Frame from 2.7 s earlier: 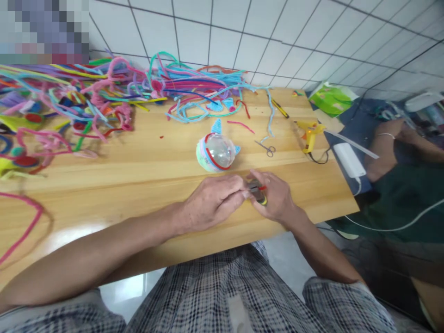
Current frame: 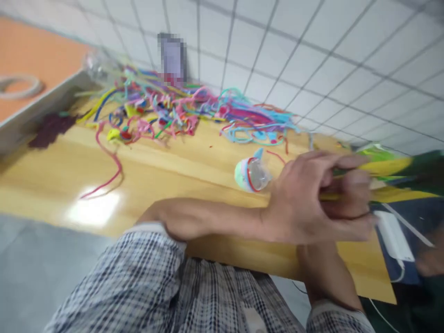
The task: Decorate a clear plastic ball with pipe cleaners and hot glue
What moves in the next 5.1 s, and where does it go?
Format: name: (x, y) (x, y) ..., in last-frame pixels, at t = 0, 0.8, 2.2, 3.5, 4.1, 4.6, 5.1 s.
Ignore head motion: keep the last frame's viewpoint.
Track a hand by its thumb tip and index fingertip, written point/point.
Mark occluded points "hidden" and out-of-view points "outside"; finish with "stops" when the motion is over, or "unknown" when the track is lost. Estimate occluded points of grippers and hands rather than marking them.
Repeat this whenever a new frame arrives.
yellow and green pliers: (361, 176) (310, 153) (302, 150) (292, 156) (293, 150) (291, 149) (289, 151)
left hand: (378, 219)/(352, 175) (312, 143)/(316, 139) (310, 117)/(305, 117) (283, 120)/(280, 126) (280, 123)/(277, 128) (280, 123)/(276, 129) (274, 124)/(273, 132)
right hand: (273, 160)/(269, 160) (293, 163)/(288, 164) (290, 160)/(287, 158) (282, 166)/(278, 165) (290, 163)/(288, 158) (288, 165)/(284, 158) (287, 165)/(283, 159)

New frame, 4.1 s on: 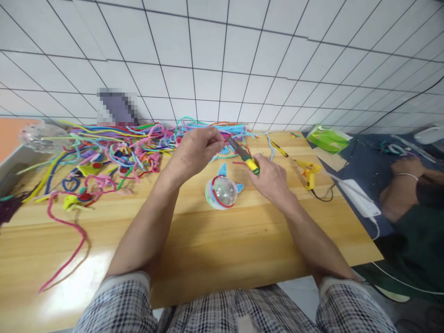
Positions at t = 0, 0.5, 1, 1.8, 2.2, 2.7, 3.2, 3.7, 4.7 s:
yellow and green pliers: (248, 160) (247, 159) (246, 161) (245, 167) (245, 172) (284, 169) (286, 180) stops
short red pipe cleaner piece: hidden hidden hidden hidden hidden hidden (260, 180) (254, 205) (237, 211)
left hand: (223, 146)/(222, 150) (222, 145)/(222, 151) (219, 147)/(221, 154) (218, 146)/(217, 151) (228, 150)/(219, 152) (237, 150)/(227, 153) (268, 180)/(255, 179) (259, 216)/(251, 203) (238, 213)/(237, 216)
right hand: (249, 172)/(247, 167) (249, 174)/(245, 168) (249, 174)/(245, 168) (250, 177)/(245, 171) (249, 182)/(241, 170) (279, 177)/(289, 176) (259, 184)/(254, 179) (253, 206)/(253, 204) (237, 212)/(240, 211)

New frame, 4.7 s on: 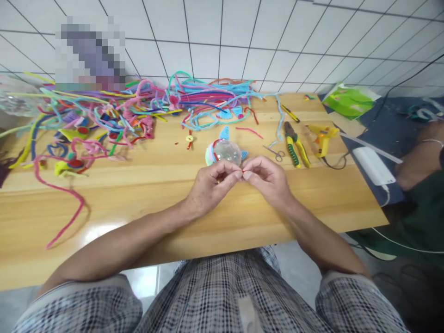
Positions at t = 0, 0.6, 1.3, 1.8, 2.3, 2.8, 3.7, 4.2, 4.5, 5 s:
clear plastic ball decorated with pipe cleaners: (224, 154) (224, 154) (224, 154) (224, 154) (225, 157) (222, 158) (233, 167) (234, 166) (233, 165) (230, 161)
yellow hot glue gun: (323, 136) (323, 136) (323, 136) (323, 136) (323, 136) (323, 136) (323, 136) (326, 133) (319, 132) (319, 115)
short red pipe cleaner piece: (241, 173) (242, 176) (239, 179) (243, 179) (244, 166) (246, 160) (257, 166) (261, 168) stops
left hand: (242, 175)/(241, 179) (241, 180)/(239, 182) (240, 181)/(236, 186) (242, 183)/(237, 186) (231, 172)/(215, 153) (233, 168)/(208, 143) (241, 183)/(236, 152) (243, 187)/(234, 151) (240, 184)/(232, 150) (233, 172)/(224, 141)
right hand: (241, 174)/(244, 175) (240, 176)/(242, 178) (240, 180)/(238, 184) (242, 178)/(242, 182) (247, 163)/(245, 167) (247, 160)/(246, 162) (297, 151)/(295, 152) (314, 141)/(321, 138) (308, 141)/(318, 140) (303, 130)/(301, 132)

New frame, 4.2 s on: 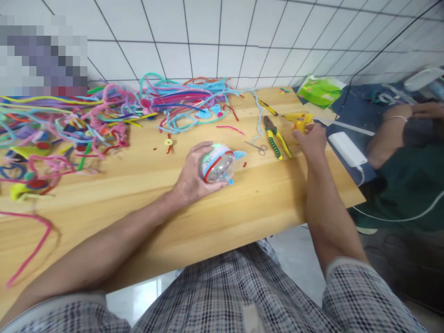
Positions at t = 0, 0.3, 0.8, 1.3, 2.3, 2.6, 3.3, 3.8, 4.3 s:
clear plastic ball decorated with pipe cleaners: (218, 165) (217, 164) (213, 160) (213, 158) (194, 139) (193, 138) (195, 140) stops
yellow hot glue gun: (302, 123) (296, 122) (287, 106) (274, 121) (253, 120) (247, 125) (237, 131) stops
left hand: (228, 185)/(213, 149) (226, 183)/(212, 149) (214, 171)/(204, 141) (220, 185)/(212, 153) (210, 159)/(176, 126) (208, 157)/(176, 125) (209, 158)/(177, 125) stops
right hand: (293, 132)/(299, 128) (288, 133)/(296, 131) (276, 122)/(276, 124) (260, 135)/(259, 134) (244, 140)/(253, 148) (241, 143)/(247, 148) (237, 144)/(243, 149) stops

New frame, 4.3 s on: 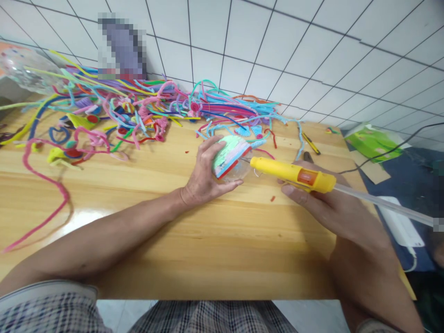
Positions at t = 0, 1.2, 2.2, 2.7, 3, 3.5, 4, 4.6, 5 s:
yellow hot glue gun: (295, 175) (304, 158) (294, 155) (297, 151) (300, 151) (276, 181) (269, 183) stops
left hand: (243, 185)/(226, 144) (242, 187)/(224, 143) (243, 189)/(223, 142) (241, 184)/(219, 140) (237, 179)/(211, 133) (239, 183)/(215, 137) (238, 187)/(217, 141) stops
right hand: (283, 184)/(290, 192) (288, 172)/(285, 175) (288, 172)/(279, 178) (293, 164)/(278, 172) (282, 163)/(277, 163) (272, 182)/(270, 169) (269, 185)/(264, 173) (268, 187)/(263, 175) (264, 187)/(261, 176)

